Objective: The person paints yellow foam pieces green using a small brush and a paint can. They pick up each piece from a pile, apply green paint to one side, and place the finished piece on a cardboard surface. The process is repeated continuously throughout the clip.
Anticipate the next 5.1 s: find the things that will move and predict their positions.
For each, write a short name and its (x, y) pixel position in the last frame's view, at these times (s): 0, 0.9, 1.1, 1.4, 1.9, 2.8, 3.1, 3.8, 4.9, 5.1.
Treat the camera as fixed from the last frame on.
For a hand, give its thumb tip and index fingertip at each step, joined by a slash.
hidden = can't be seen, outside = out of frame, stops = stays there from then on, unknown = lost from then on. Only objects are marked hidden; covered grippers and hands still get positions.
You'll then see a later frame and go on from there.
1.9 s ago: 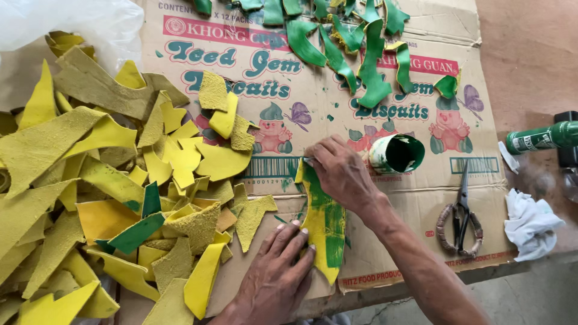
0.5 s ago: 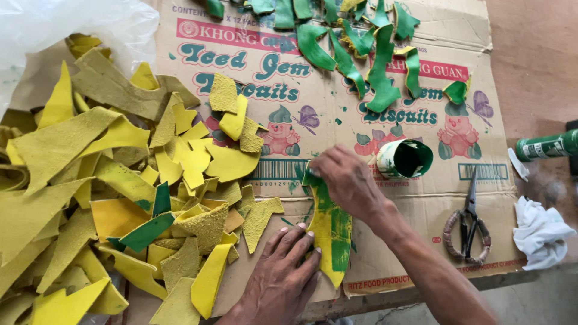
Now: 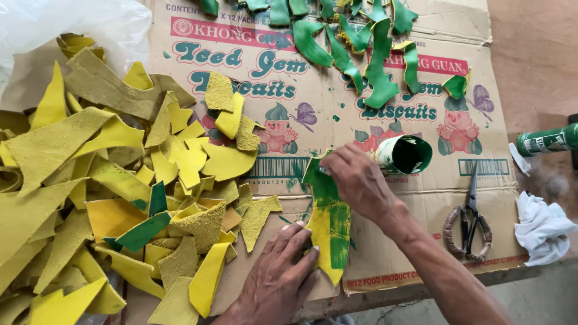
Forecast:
small green-stained paint dauber: (323, 170) (339, 157) (336, 171) (330, 183) (339, 168) (346, 241) (341, 179) (329, 211) (328, 199) (323, 218)
right hand: (332, 171)/(326, 165) (345, 157)/(343, 151) (345, 169)/(340, 164) (342, 186)/(332, 175) (347, 172)/(340, 163) (355, 238)/(349, 231) (346, 185)/(346, 183) (341, 208)/(335, 202) (334, 196)/(329, 190) (346, 209)/(332, 202)

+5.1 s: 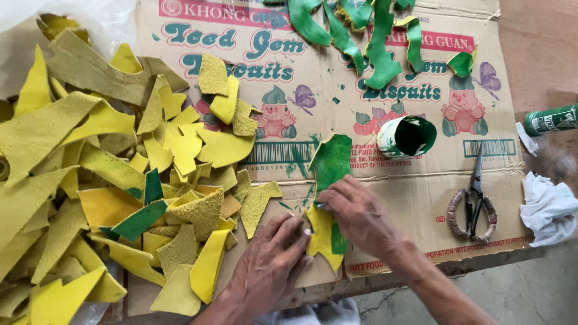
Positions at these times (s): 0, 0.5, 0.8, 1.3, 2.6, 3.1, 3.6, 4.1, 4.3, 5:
long foam piece, yellow with green paint: (325, 197) (329, 197) (332, 185) (330, 188) (332, 186) (336, 188) (334, 182) stops
small green-stained paint dauber: (318, 204) (329, 178) (319, 207) (329, 207) (339, 198) (338, 237) (334, 239) (321, 213) (324, 206) (313, 199)
left hand: (308, 260)/(306, 230) (306, 250)/(306, 233) (309, 250)/(307, 233) (309, 250)/(304, 233) (304, 245)/(307, 228) (307, 245)/(308, 228) (306, 243)/(307, 230) (304, 245)/(297, 214) (302, 248)/(292, 214) (293, 203)/(300, 195)
right hand: (341, 194)/(327, 187) (336, 193)/(328, 187) (338, 204)/(326, 199) (338, 206)/(333, 201) (345, 209)/(342, 200) (347, 238)/(340, 227) (341, 247)/(339, 242) (330, 224)/(325, 216) (329, 214)/(323, 203) (319, 201)/(315, 193)

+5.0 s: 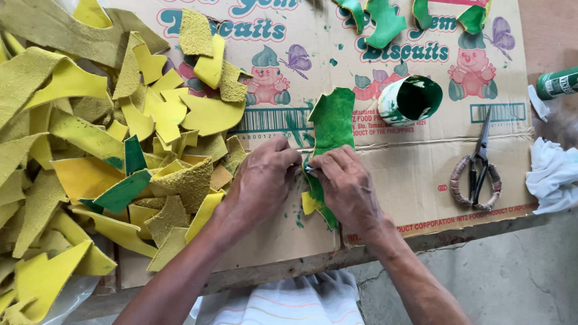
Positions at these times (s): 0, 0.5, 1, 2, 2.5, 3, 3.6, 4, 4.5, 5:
long foam piece, yellow with green paint: (331, 147) (327, 155) (328, 154) (325, 150) (326, 145) (317, 139) (319, 141) (319, 140) (314, 145) (311, 139)
small green-stained paint dauber: (309, 168) (320, 184) (313, 192) (313, 209) (314, 216) (342, 204) (326, 171) (319, 170) (340, 91) (322, 86)
left hand: (289, 172)/(296, 164) (291, 171)/(300, 166) (294, 170)/(299, 168) (289, 170)/(298, 165) (289, 168)/(297, 161) (293, 166)/(297, 162) (288, 161)/(291, 153) (290, 161)/(290, 155) (285, 160)/(285, 155) (284, 164)/(281, 159)
right hand: (316, 171)/(311, 162) (328, 195)/(318, 182) (323, 201)/(310, 185) (330, 212)/(310, 199) (336, 214)/(316, 203) (356, 203)/(342, 197) (337, 175)/(329, 168) (326, 180)/(317, 168) (345, 95)/(344, 82) (334, 87)/(324, 80)

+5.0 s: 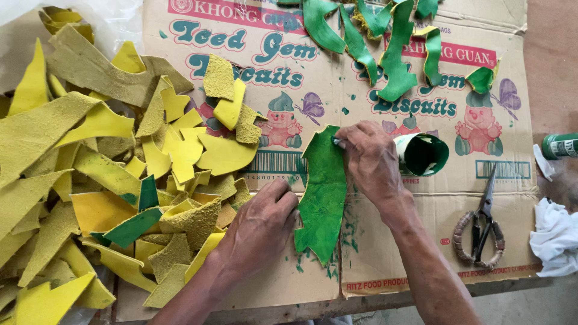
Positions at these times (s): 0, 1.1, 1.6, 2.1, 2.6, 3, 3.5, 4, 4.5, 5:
long foam piece, yellow with green paint: (322, 194) (323, 200) (323, 198) (320, 207) (324, 207) (316, 207) (317, 209) (322, 210) (318, 206) (272, 112)
small green-stained paint dauber: (337, 141) (335, 135) (311, 271) (324, 156) (335, 181) (312, 196) (320, 200) (328, 151) (314, 256) (316, 229)
left hand: (294, 214)/(291, 209) (294, 214)/(293, 210) (290, 214)/(290, 210) (290, 215)/(290, 209) (293, 214)/(291, 211) (292, 212)/(290, 209) (292, 213)/(292, 209) (293, 213)/(292, 211) (290, 213)/(289, 204) (244, 113)/(240, 113)
right hand: (348, 143)/(339, 136) (343, 138)/(339, 130) (320, 273)/(310, 260) (333, 157)/(328, 153) (343, 187)/(339, 178) (321, 199)/(316, 191) (327, 203)/(323, 194) (332, 153)/(331, 145) (318, 258)/(320, 249) (318, 232)/(323, 222)

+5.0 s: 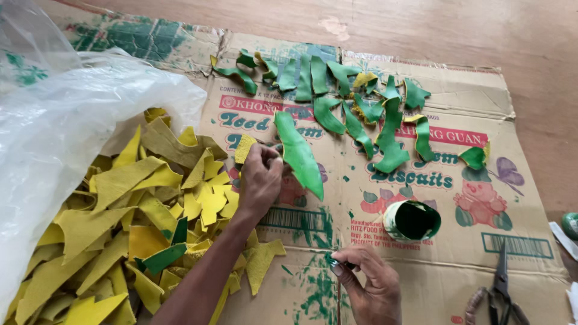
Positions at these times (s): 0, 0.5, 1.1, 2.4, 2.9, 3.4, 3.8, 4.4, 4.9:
long foam piece, yellow with green paint: (299, 155) (256, 93) (266, 77) (272, 92) stops
small green-stained paint dauber: (333, 262) (334, 244) (336, 242) (370, 262) (380, 265) (381, 260) (403, 262) (431, 208) (434, 209)
small notched yellow foam piece: hidden hidden hidden (309, 220) (326, 233) (345, 255) (339, 252) stops
left hand: (276, 156)/(274, 156) (250, 107)/(240, 101) (286, 104)/(270, 87) (321, 210)/(316, 181) (320, 239)/(322, 216) (319, 248)/(340, 240) (319, 265)/(341, 250) (319, 261)/(341, 243) (315, 264)/(333, 240)
right hand: (335, 266)/(339, 256) (336, 251)/(340, 240) (338, 249)/(343, 237) (374, 270)/(378, 255) (382, 268)/(385, 253) (391, 263)/(386, 249) (414, 269)/(415, 251) (438, 211)/(434, 201) (439, 214)/(436, 205)

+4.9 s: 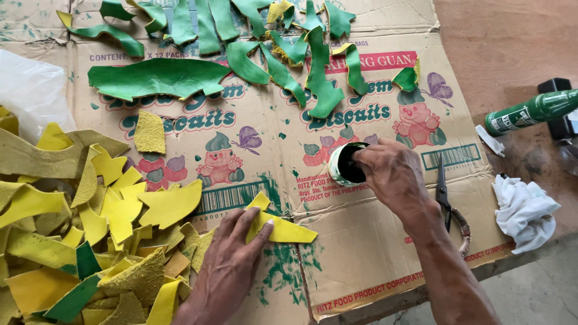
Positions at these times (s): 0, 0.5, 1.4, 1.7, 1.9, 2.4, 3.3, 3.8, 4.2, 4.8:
small green-stained paint dauber: (355, 160) (360, 154) (363, 157) (360, 153) (375, 146) (268, 207) (273, 182) (266, 191) (276, 213) (254, 228)
small notched yellow foam piece: (278, 227) (283, 233) (282, 235) (283, 235) (282, 233) (266, 231) (270, 227) (292, 242) (273, 241) (250, 248)
left hand: (256, 251)/(267, 221) (268, 259)/(273, 233) (271, 265)/(265, 235) (259, 268)/(270, 232) (253, 272)/(268, 232) (275, 283)/(271, 244) (328, 273)/(307, 221) (306, 275)/(283, 228) (261, 268)/(252, 238) (242, 268)/(240, 261)
right hand: (361, 163)/(357, 156) (364, 159)/(357, 142) (368, 159)/(365, 149) (365, 157)/(360, 145) (379, 149)/(372, 133) (274, 211)/(269, 199) (284, 178)/(278, 171) (274, 188)/(267, 180) (280, 217)/(279, 205) (266, 232)/(255, 224)

